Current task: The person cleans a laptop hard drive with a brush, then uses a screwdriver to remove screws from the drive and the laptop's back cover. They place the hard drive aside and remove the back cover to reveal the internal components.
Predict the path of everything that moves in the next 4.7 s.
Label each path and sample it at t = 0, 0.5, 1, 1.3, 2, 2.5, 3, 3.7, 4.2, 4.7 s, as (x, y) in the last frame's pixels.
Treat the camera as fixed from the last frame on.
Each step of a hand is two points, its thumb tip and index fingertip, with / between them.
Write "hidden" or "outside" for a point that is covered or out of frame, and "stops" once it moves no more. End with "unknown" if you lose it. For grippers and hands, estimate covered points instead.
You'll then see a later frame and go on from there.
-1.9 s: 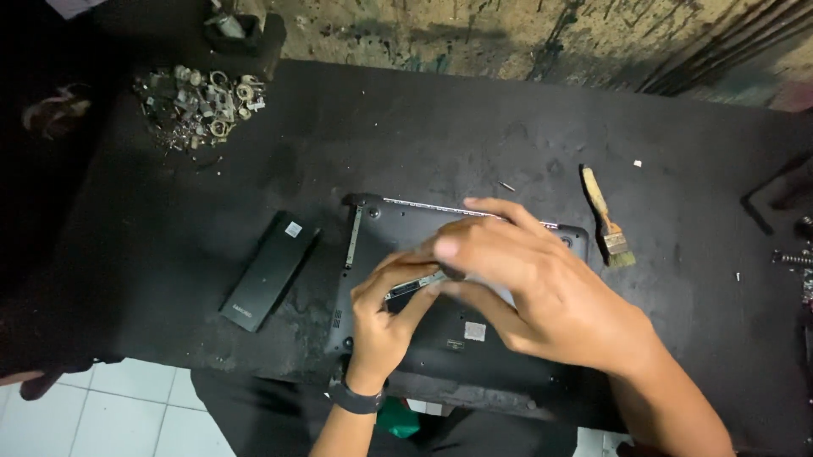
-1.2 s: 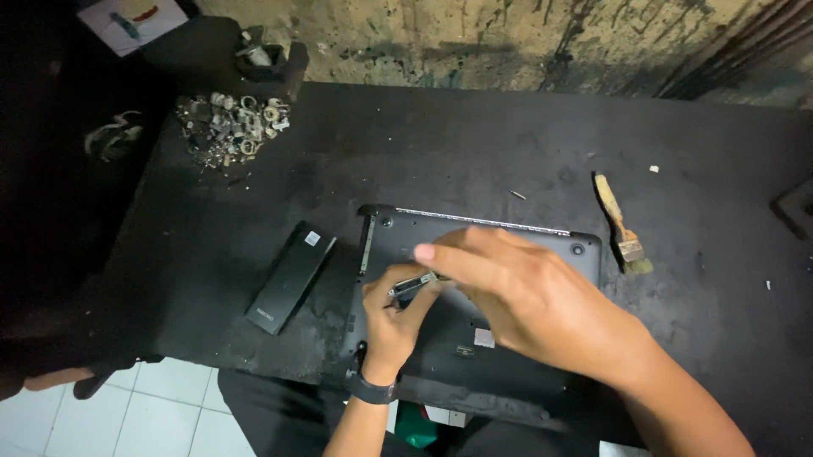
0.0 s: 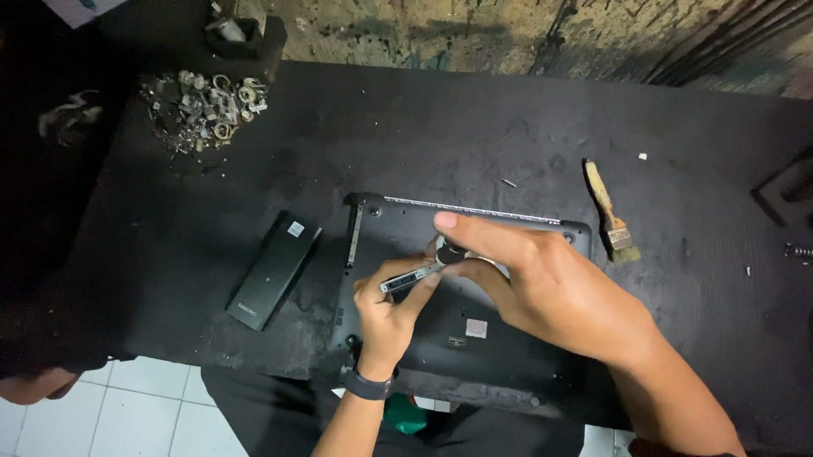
black and white screwdriver: (448, 251) (453, 250) (455, 245) (457, 243) (433, 110) (428, 107) (513, 205) (510, 226) stops
left hand: (433, 276)/(428, 267) (434, 278)/(432, 267) (435, 277)/(432, 265) (436, 277)/(433, 265) (439, 283)/(434, 271) (439, 282)/(433, 270) (445, 287)/(440, 274) stops
right hand: (462, 274)/(449, 218) (448, 281)/(443, 211) (462, 275)/(453, 203) (456, 273)/(456, 198) (417, 126)/(450, 77) (413, 125)/(444, 76) (497, 222)/(544, 155) (492, 248)/(543, 182) stops

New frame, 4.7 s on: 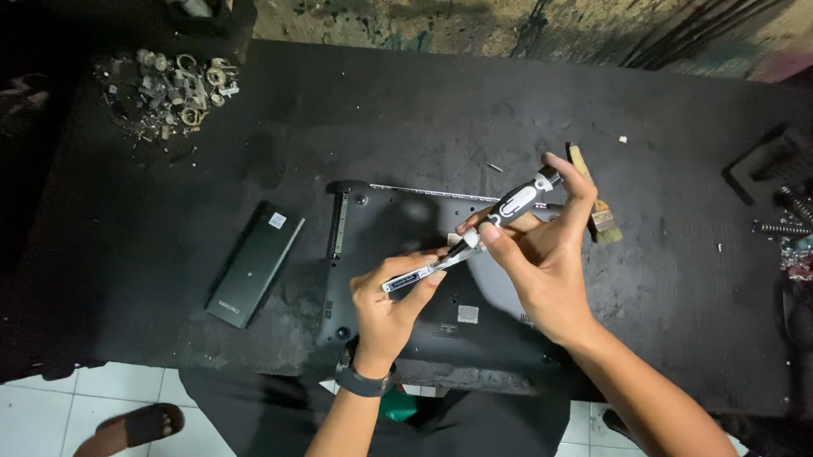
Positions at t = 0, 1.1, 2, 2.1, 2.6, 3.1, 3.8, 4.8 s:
flat silver laptop drive: (434, 267) (429, 271) (424, 270) (421, 271) (426, 266) (421, 269) (423, 273) (418, 267)
black and white screwdriver: (503, 211) (497, 241) (446, 258) (439, 261) (441, 245) (439, 255) (446, 260) (437, 250)
right hand: (488, 231)/(540, 165) (474, 254)/(547, 211) (432, 272)/(436, 233) (425, 279)/(429, 235) (427, 274)/(435, 205) (425, 280)/(427, 214) (432, 278)/(440, 221) (458, 265)/(436, 212)

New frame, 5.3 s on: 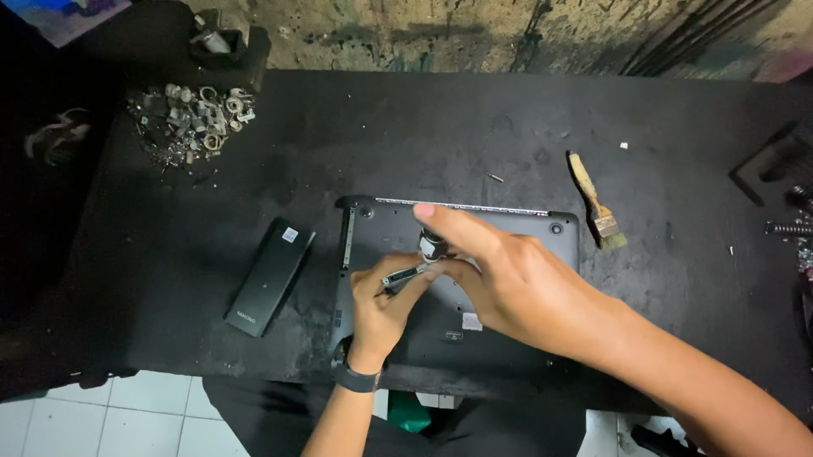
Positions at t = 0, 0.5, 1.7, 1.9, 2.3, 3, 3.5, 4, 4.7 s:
flat silver laptop drive: (422, 269) (421, 272) (463, 188) (469, 117) (438, 121) stops
black and white screwdriver: (432, 246) (432, 250) (513, 136) (524, 85) (487, 88) (522, 81) (615, 196) (609, 201) (626, 206)
left hand: (432, 274)/(425, 264) (432, 277)/(427, 268) (400, 274)/(386, 235) (415, 267)/(387, 217) (423, 268)/(391, 216) (420, 271)/(390, 218) (423, 271)/(392, 218) (421, 271)/(395, 214) (421, 271)/(397, 214)
right hand: (448, 271)/(424, 210) (450, 271)/(430, 216) (494, 181)/(477, 186) (486, 104)/(487, 117) (454, 109)/(474, 119) (511, 139)/(488, 93) (582, 218)/(663, 167) (585, 214)/(639, 179) (601, 216)/(666, 187)

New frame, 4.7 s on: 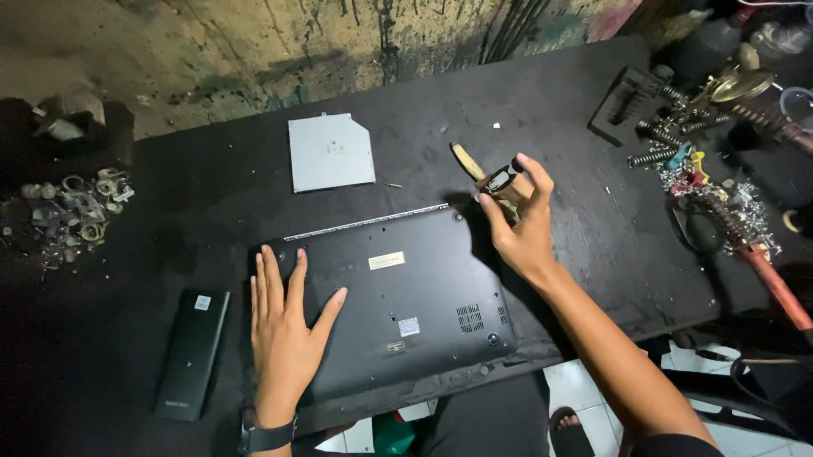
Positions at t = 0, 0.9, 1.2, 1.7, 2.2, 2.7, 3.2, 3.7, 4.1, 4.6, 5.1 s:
black and white screwdriver: (497, 182) (486, 191) (486, 189) (398, 182) (380, 214) (388, 201) (390, 207) (383, 209) (371, 197) (292, 214) (274, 237)
left hand: (340, 297)/(300, 249) (340, 295)/(300, 247) (340, 296)/(298, 249) (338, 293)/(320, 251) (336, 293)/(317, 252) (337, 292)/(317, 254) (336, 294)/(305, 252) (335, 296)/(303, 254) (337, 294)/(305, 253) (334, 294)/(305, 266) (332, 296)/(303, 274)
right hand: (483, 195)/(519, 157) (469, 204)/(501, 171) (474, 202)/(505, 171) (392, 210)/(410, 157) (377, 230)/(370, 195) (383, 220)/(390, 177) (384, 227)/(387, 185) (388, 226)/(383, 187) (364, 216)/(376, 165) (294, 234)/(277, 186) (282, 251)/(249, 226)

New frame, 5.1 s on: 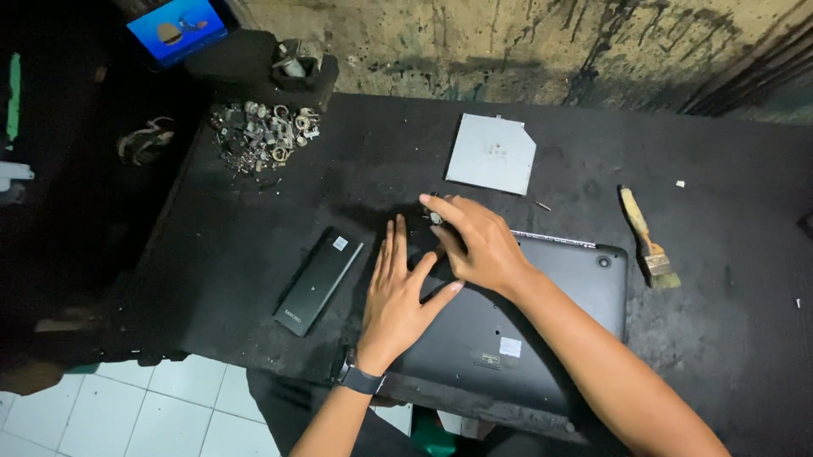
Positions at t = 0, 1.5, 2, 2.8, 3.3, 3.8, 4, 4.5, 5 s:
black and white screwdriver: (434, 213) (406, 199) (404, 199) (405, 198) (489, 163) (530, 312) (515, 313) (502, 334) (503, 337)
left hand: (460, 286)/(438, 256) (461, 284)/(440, 245) (461, 284)/(441, 244) (461, 284)/(440, 244) (460, 286)/(445, 242) stops
right hand: (433, 228)/(421, 196) (401, 215)/(396, 174) (400, 216)/(394, 175) (400, 215)/(394, 168) (454, 176)/(521, 139) (506, 332)/(553, 294) (499, 333)/(530, 299) (492, 343)/(505, 328) (496, 342)/(512, 323)

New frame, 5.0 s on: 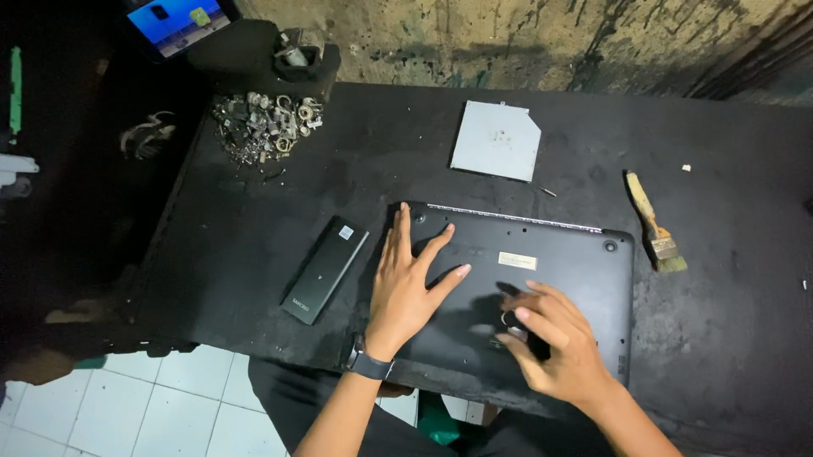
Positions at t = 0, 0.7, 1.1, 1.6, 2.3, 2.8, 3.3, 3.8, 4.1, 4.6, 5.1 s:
black and white screwdriver: (512, 321) (508, 325) (722, 320) (699, 366) (661, 348) (668, 344) (661, 345) (658, 347) (651, 346) (696, 361) (702, 405)
right hand: (504, 327)/(521, 307) (499, 332)/(516, 315) (683, 310)/(780, 327) (666, 356)/(760, 366) (639, 354)/(691, 350) (639, 355)/(710, 343) (632, 358)/(696, 347) (640, 357)/(694, 350) (628, 353)/(679, 339) (651, 353)/(744, 370) (652, 403)/(753, 407)

